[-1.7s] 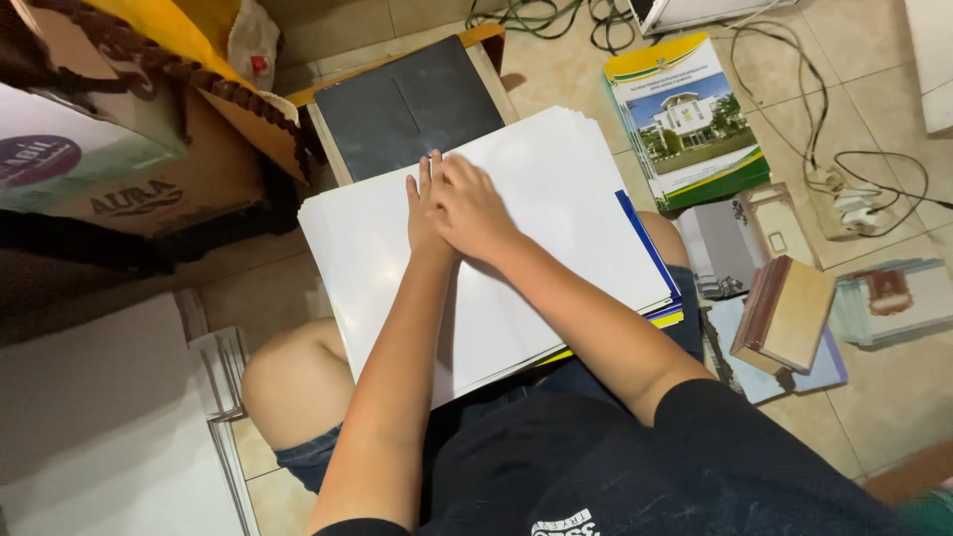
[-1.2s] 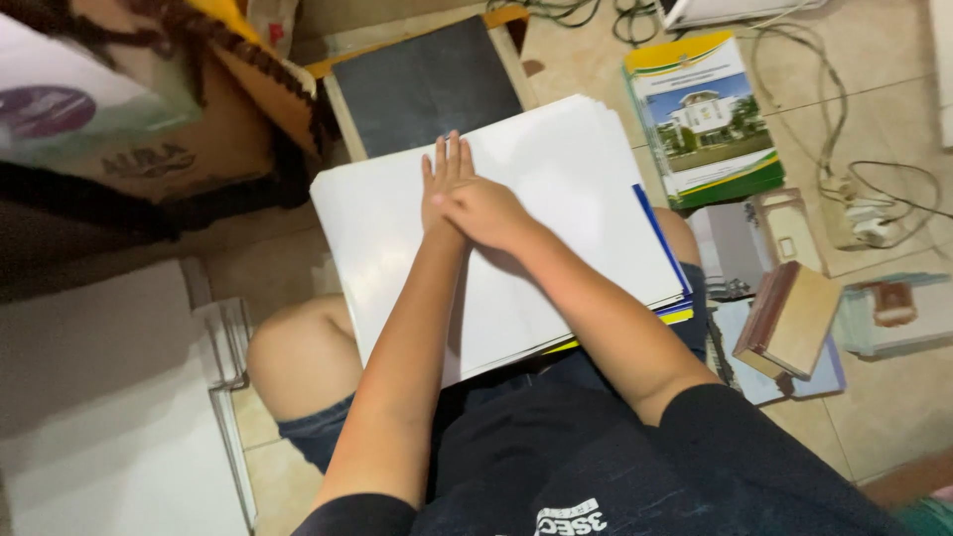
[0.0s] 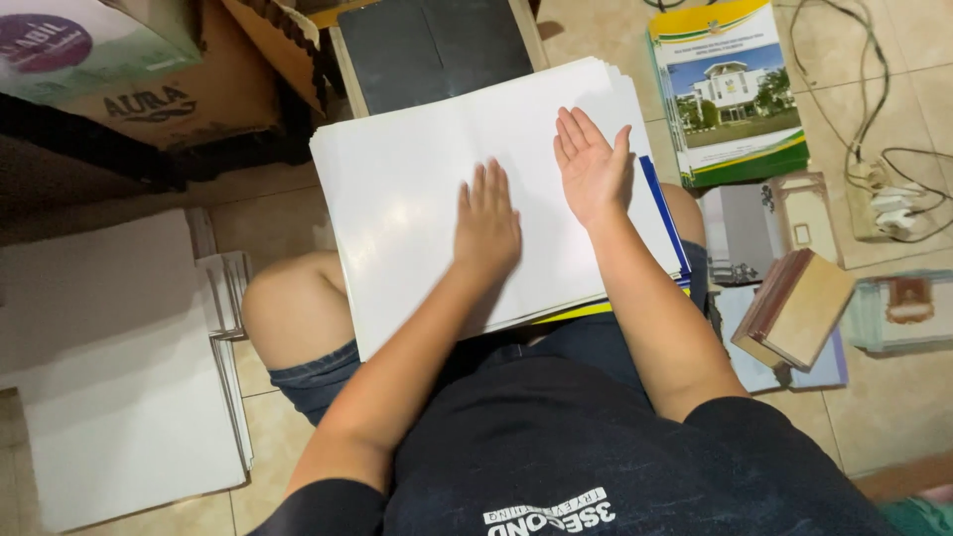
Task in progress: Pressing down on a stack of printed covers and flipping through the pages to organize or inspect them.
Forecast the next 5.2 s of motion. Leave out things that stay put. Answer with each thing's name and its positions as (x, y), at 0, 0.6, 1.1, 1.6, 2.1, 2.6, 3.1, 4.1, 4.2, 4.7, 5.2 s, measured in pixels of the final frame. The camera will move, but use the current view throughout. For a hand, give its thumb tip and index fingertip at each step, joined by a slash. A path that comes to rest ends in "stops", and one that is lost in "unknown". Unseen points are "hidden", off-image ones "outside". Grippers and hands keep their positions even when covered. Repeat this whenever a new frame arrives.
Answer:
yellow and green printed cover: (731, 92) (731, 92) (731, 92) (731, 92) (726, 83) (726, 84) (687, 78) (558, 184) (559, 184) (557, 180) (560, 160)
left hand: (511, 211)/(499, 174) (464, 170)/(454, 136) (464, 165)/(450, 129) (461, 167)/(448, 131) (461, 162)/(451, 128) (463, 164)/(453, 128) (465, 167)/(457, 131) (501, 195)/(478, 142) (502, 196)/(478, 142) (498, 197)/(477, 144) (484, 188)/(477, 144)
right hand: (635, 124)/(576, 107) (510, 167)/(515, 129) (479, 243)/(478, 200) (524, 249)/(507, 227) (680, 160)/(695, 149) (677, 164)/(691, 157) (708, 118)/(703, 125) (646, 192)/(652, 180) (648, 191)/(654, 178) (628, 196)/(648, 168) (635, 178)/(624, 174)

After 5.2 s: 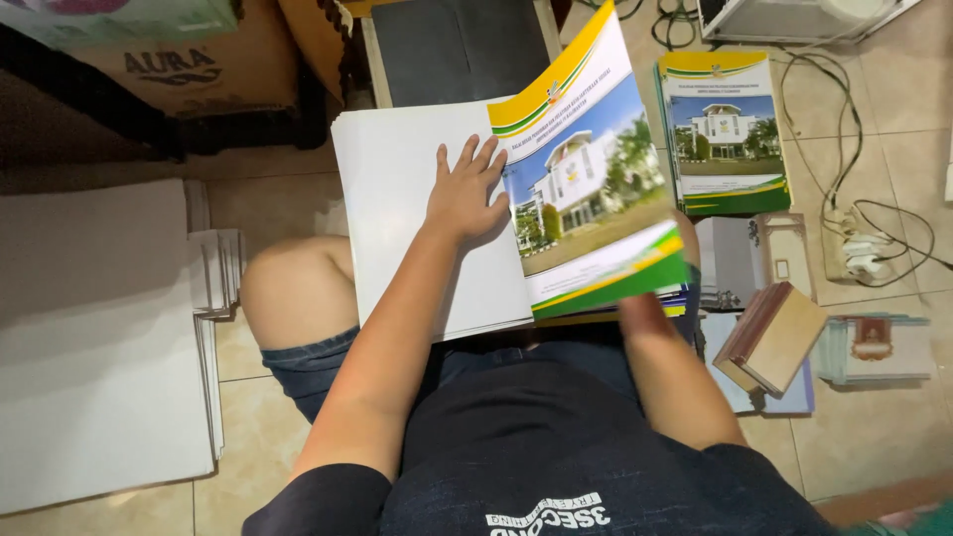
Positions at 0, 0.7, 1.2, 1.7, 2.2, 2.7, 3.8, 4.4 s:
yellow and green printed cover: (587, 182) (513, 208) stops
left hand: (506, 197)/(504, 153) (454, 158)/(439, 128) (479, 164)/(475, 131) stops
right hand: (650, 211)/(639, 205) (496, 240)/(505, 195) (501, 246)/(499, 206) (493, 175)/(495, 138) (495, 179)/(495, 143) (499, 218)/(499, 178) (497, 161)/(501, 127) (507, 241)/(501, 200)

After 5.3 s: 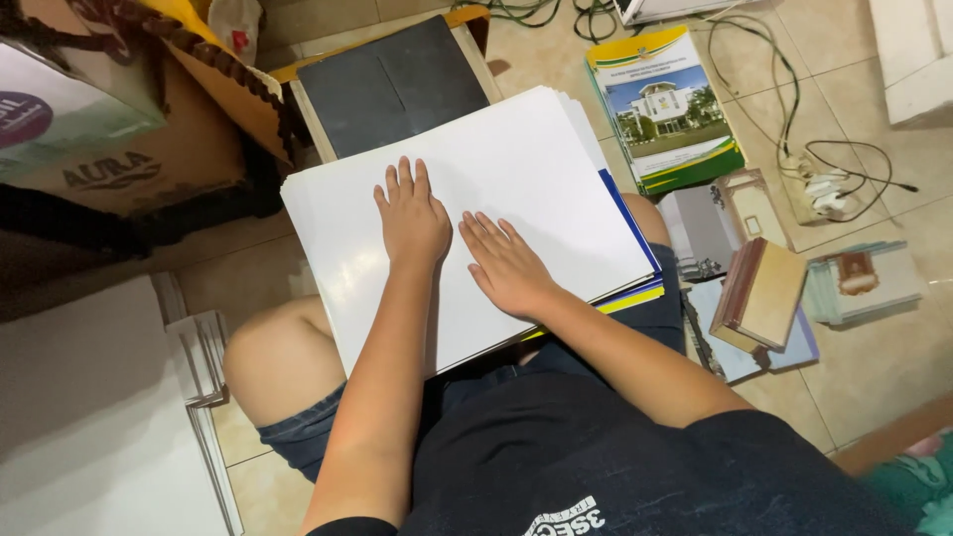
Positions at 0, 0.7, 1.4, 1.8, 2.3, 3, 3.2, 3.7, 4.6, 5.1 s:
right hand: (472, 261)/(460, 224) (463, 223)/(452, 191) (462, 238)/(453, 204) (453, 208)/(446, 174) (468, 251)/(460, 216) (467, 252)/(460, 216) (460, 230)/(452, 196) (459, 231)/(452, 196) (472, 247)/(460, 214) (433, 167)/(423, 139)

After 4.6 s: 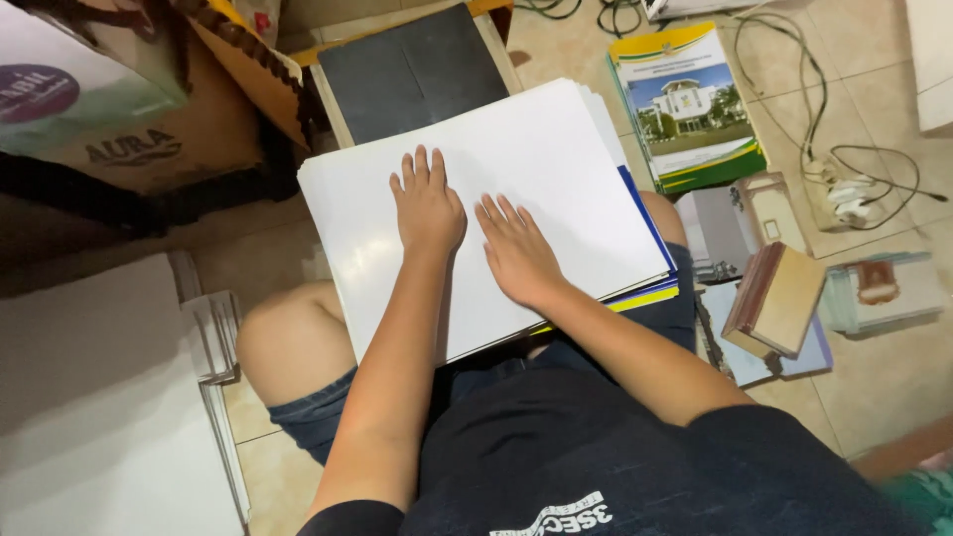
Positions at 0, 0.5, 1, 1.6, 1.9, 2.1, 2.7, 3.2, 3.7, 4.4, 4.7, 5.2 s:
yellow and green printed cover: (481, 220) (481, 222) (483, 224) (481, 214) (484, 216) (484, 221) (491, 220) (392, 231) stops
yellow and green printed cover: (689, 106) (689, 106) (689, 106) (689, 106) (689, 106) (689, 106) (689, 106) (689, 106) (685, 113) (708, 77) (575, 190) (545, 190)
left hand: (443, 192)/(436, 157) (439, 192)/(433, 159) (465, 200)/(455, 167) (459, 152)/(441, 123) (476, 187)/(455, 155) (487, 231)/(469, 199) (478, 202)/(459, 170) (486, 223)/(471, 190) (483, 220)/(470, 189) (484, 222)/(474, 192) (475, 199)/(478, 184) (455, 221)/(462, 213)
right hand: (488, 241)/(477, 207) (451, 159)/(442, 130) (513, 183)/(506, 154) (509, 187)/(504, 156) (506, 187)/(500, 156) (503, 188)/(497, 158) (507, 186)/(499, 156) (627, 148)/(625, 132) (645, 182)/(666, 178) (712, 118)/(709, 98) (550, 271)/(529, 253) (529, 296)/(508, 274)

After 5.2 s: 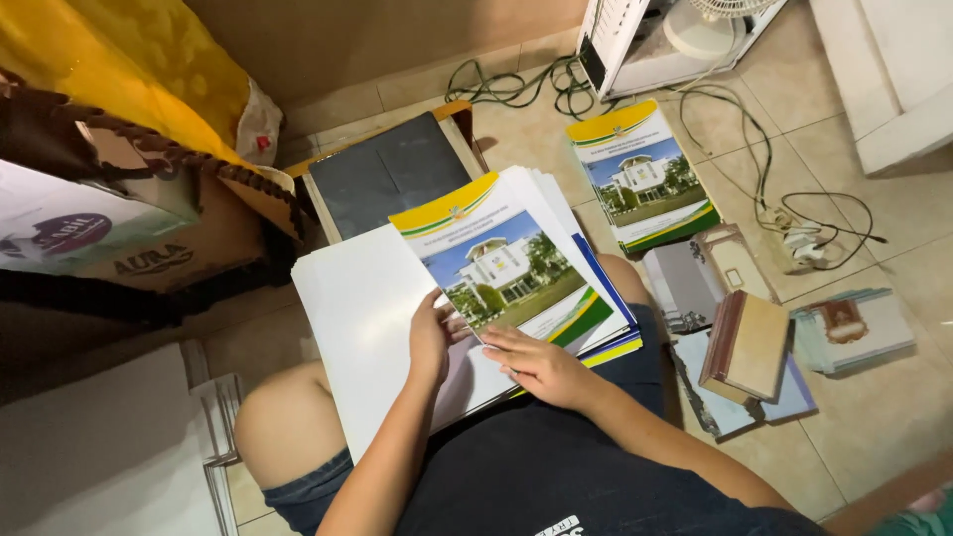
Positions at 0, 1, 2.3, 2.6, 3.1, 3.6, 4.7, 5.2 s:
yellow and green printed cover: (506, 271) (514, 249) (518, 273) (514, 271) (463, 307) stops
left hand: (435, 298)/(442, 287) (445, 300)/(441, 270) (477, 325)/(450, 279) (478, 322)/(452, 279) (332, 300)/(320, 273) (437, 273)/(427, 245) (436, 279)/(425, 247) (434, 283)/(420, 246)
right hand: (502, 368)/(480, 350) (588, 268)/(595, 237) (574, 273)/(577, 249) (566, 257)/(550, 254) (466, 331)/(461, 296) (468, 323)/(454, 292) (442, 271)/(429, 242) (447, 283)/(434, 251)

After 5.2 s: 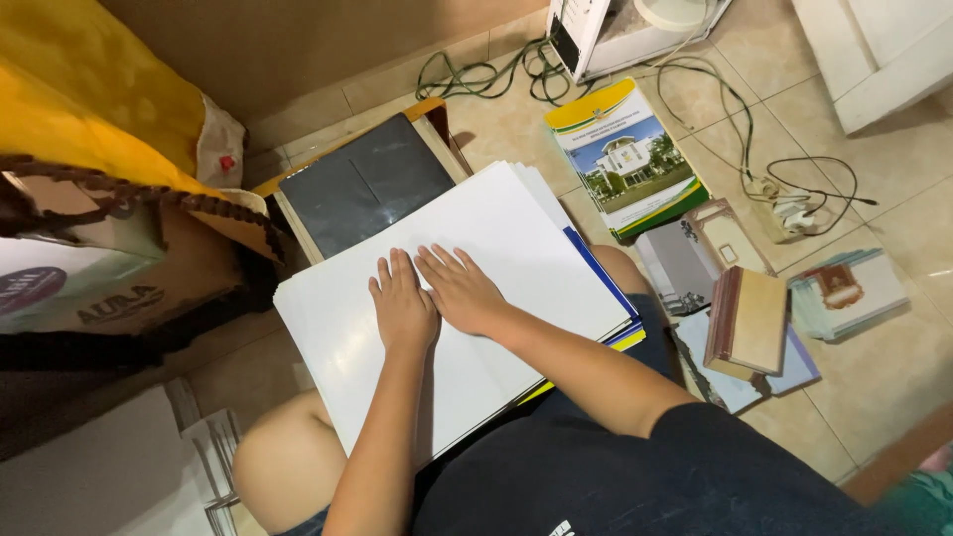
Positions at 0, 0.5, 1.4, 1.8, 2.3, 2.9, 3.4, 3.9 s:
right hand: (432, 291)/(416, 259) (448, 316)/(430, 285) (425, 272)/(407, 243) (451, 308)/(433, 277) (441, 281)/(426, 253) (448, 291)/(424, 264) (439, 270)/(419, 243) (437, 269)/(419, 244)

